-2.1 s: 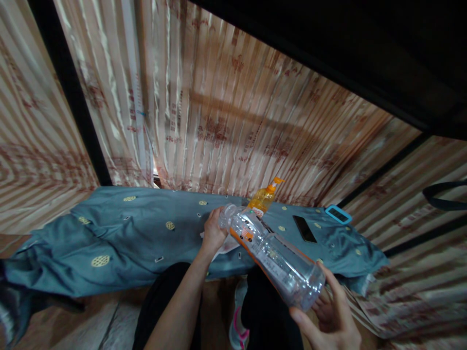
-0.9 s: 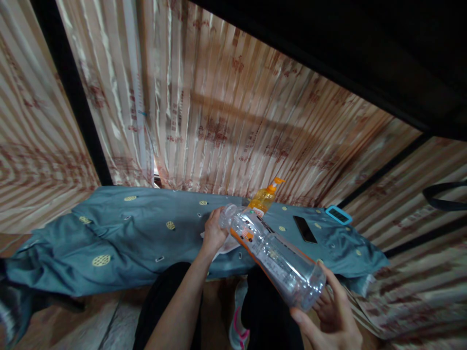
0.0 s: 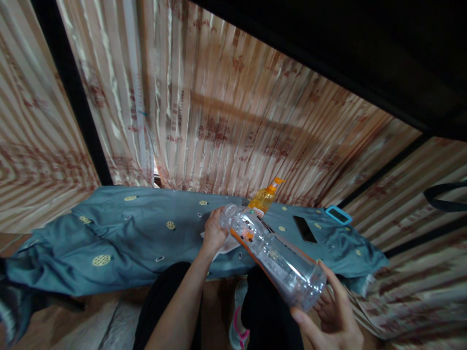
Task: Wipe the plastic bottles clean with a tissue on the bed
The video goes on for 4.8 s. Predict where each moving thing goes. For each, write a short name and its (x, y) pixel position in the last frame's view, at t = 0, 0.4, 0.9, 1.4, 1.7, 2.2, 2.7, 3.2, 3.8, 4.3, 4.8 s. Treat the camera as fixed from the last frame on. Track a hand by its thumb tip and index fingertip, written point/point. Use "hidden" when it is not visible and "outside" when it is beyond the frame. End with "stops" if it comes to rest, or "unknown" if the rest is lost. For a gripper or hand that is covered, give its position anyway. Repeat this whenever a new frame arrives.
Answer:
right hand: (293, 305)/(322, 268) (294, 308)/(323, 270) (297, 310)/(326, 274) (301, 312)/(329, 274) (299, 306)/(329, 272) (301, 309)/(331, 273) (298, 312)/(328, 271) (300, 307)/(331, 272) (297, 308)/(330, 273) (296, 310)/(334, 277) (296, 310)/(334, 278)

